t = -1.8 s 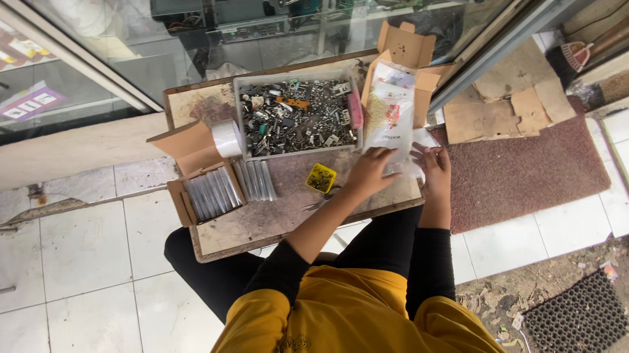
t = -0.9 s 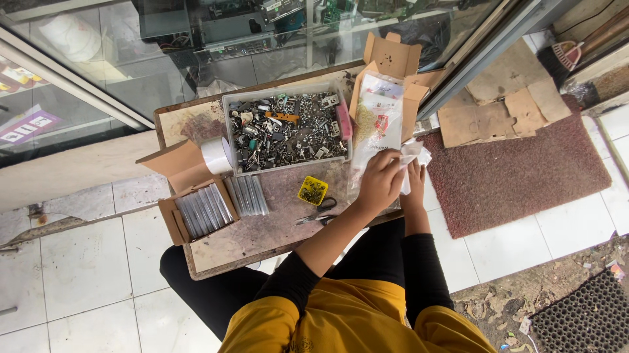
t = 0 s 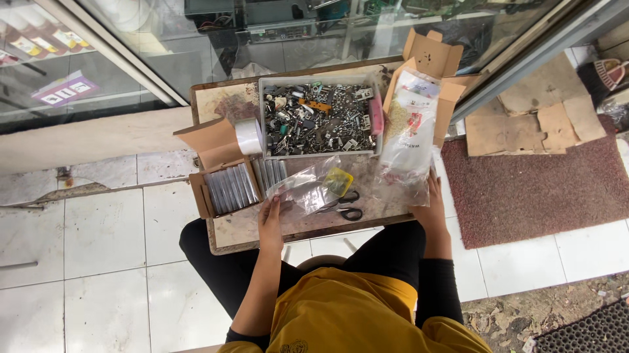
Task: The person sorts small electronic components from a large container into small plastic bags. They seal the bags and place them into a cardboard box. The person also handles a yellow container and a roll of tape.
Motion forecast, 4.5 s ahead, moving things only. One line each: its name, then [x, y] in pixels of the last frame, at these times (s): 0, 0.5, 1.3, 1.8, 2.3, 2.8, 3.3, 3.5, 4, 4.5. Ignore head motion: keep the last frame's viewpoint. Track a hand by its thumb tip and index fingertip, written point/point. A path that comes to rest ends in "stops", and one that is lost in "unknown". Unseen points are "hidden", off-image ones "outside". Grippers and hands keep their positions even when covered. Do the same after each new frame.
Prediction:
small clear plastic bag: [308, 189] [299, 205] [295, 210] [304, 212] [290, 205] [296, 204] [301, 205] [305, 203] [311, 203] [314, 205]
small yellow container: [338, 181] [338, 181] [338, 181] [338, 181] [338, 181] [338, 181] [338, 180] [342, 192] [333, 236] [332, 239]
bunch of small metal components: [337, 183] [337, 183] [337, 183] [337, 183] [337, 183] [337, 183] [337, 181] [341, 192] [333, 237] [332, 239]
left hand: [277, 199]/[281, 192] [270, 202]/[277, 196] [294, 220]/[295, 225] [315, 229]/[306, 232] [316, 232]/[306, 216] [293, 229]/[307, 213] [298, 217]/[306, 203] [307, 219]/[313, 206] [314, 218]/[321, 204] [315, 221]/[328, 206]
right hand: [408, 200]/[417, 171] [365, 222]/[373, 204] [302, 222]/[303, 218] [324, 217]/[327, 200] [321, 216]/[311, 212] [326, 225]/[324, 212] [335, 191]/[346, 164] [338, 210]/[347, 180] [333, 252]/[329, 217] [335, 254]/[327, 218]

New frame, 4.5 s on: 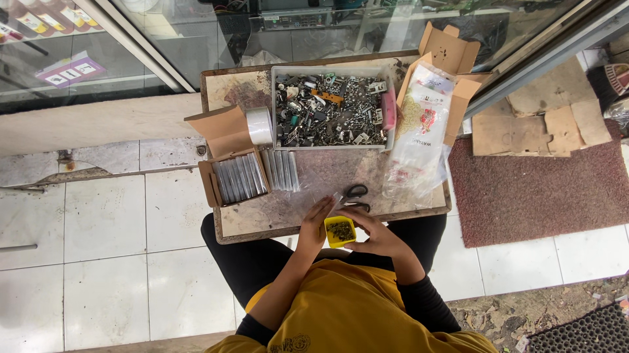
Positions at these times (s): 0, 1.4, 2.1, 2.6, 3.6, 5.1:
small clear plastic bag: [322, 196] [325, 196] [330, 186] [325, 183] [326, 179] [322, 184]
small yellow container: [340, 230] [346, 211] [345, 166] [341, 158] [370, 114] [369, 168]
bunch of small metal components: [340, 230] [345, 210] hidden hidden hidden [317, 208]
left hand: [323, 212]/[337, 198] [327, 206]/[333, 191] [331, 168]/[338, 164] [327, 165]/[332, 165] [311, 164]/[317, 149] [335, 211]/[336, 203]
right hand: [343, 245]/[336, 210] [349, 221]/[347, 184] [341, 165]/[326, 131] [333, 155]/[321, 130] [366, 137]/[373, 100] [357, 200]/[353, 189]

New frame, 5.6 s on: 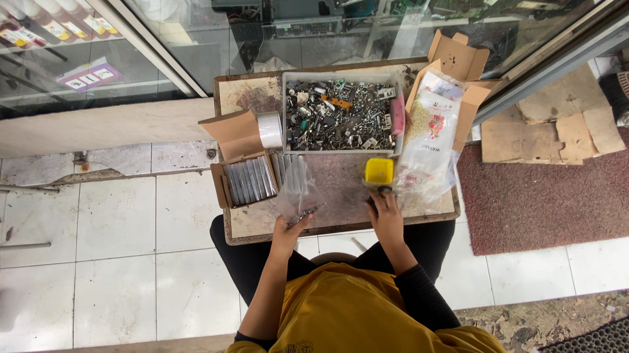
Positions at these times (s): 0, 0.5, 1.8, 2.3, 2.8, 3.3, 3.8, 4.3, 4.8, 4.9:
small clear plastic bag: [300, 191] [348, 194] [347, 219] [333, 213] [326, 211] [326, 213] [328, 180] [327, 183] [326, 202] [327, 199]
bunch of small metal components: [303, 215] [336, 215] [331, 210] [329, 210] [327, 211] [333, 215] [330, 211] [333, 215] [328, 213] [328, 210]
left hand: [312, 216]/[307, 203] [325, 220]/[332, 212] [316, 210]/[322, 212] [324, 210]/[329, 204] [319, 211]/[321, 202] [336, 224]/[332, 207] [326, 209]/[329, 205] [320, 210]/[325, 210] [313, 208]/[318, 204] [315, 209]/[319, 206]
right hand: [367, 203]/[370, 189] [345, 207]/[344, 202] [339, 208]/[334, 201] [336, 212]/[329, 208] [336, 209]/[330, 207] [337, 211]/[328, 209] [338, 211]/[337, 207] [340, 204]/[338, 201] [340, 209]/[340, 202] [341, 210]/[337, 203]

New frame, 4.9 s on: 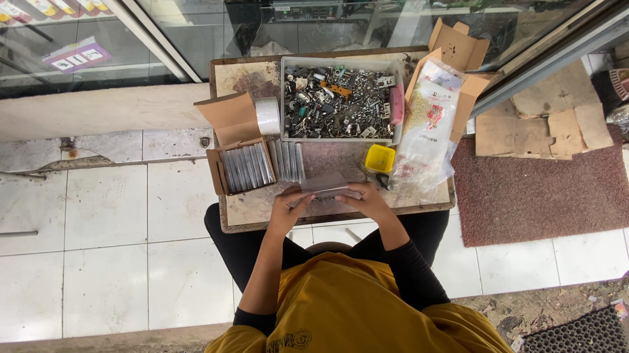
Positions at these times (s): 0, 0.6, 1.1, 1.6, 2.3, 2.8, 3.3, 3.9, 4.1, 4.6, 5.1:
small clear plastic bag: [324, 187] [327, 187] [332, 183] [333, 185] [332, 184] [330, 187] [330, 185] [327, 176] stops
left hand: [312, 197]/[317, 194] [330, 204]/[331, 199] [329, 207]/[327, 195] [331, 208]/[329, 194] [326, 205]/[325, 197] [327, 203]/[327, 196] [321, 200]/[323, 199] [316, 196]/[310, 194] [317, 197]/[307, 188] [330, 210]/[326, 199] [319, 199]/[316, 200]
right hand: [338, 198]/[334, 191] [335, 208]/[332, 198] [343, 199]/[340, 194] [344, 200]/[342, 193] [349, 191]/[345, 194] [335, 204]/[333, 196] [348, 197]/[345, 194] [348, 192]/[352, 182] [340, 197]/[345, 189] [333, 210]/[334, 197] [341, 201]/[342, 199]

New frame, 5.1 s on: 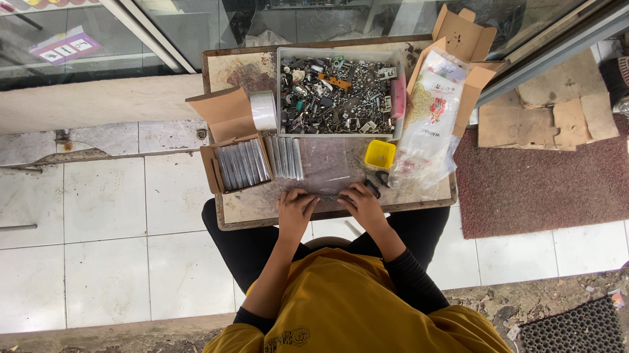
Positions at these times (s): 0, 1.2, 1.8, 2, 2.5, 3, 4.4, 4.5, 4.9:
right hand: [340, 199]/[341, 196] [331, 202]/[328, 198] [340, 199]/[339, 195] [344, 196]/[346, 193] [332, 202]/[331, 199] [335, 201]/[334, 195] [330, 198]/[329, 194] [331, 198]/[330, 193] [342, 188]/[345, 181]

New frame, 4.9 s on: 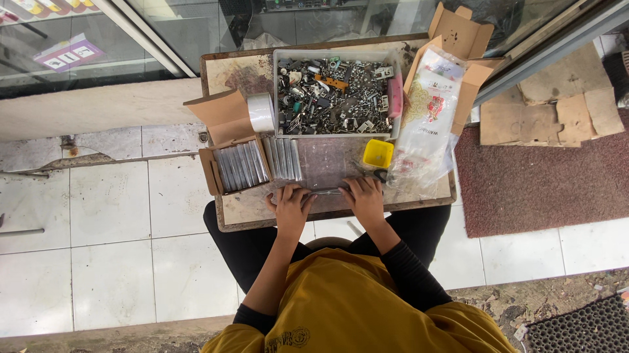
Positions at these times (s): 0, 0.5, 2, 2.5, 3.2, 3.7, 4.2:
right hand: [341, 188]/[344, 180] [332, 193]/[329, 189] [329, 199]/[324, 194] [329, 199]/[327, 192] [329, 195]/[325, 189] [331, 187]/[327, 182] [329, 194]/[325, 189]

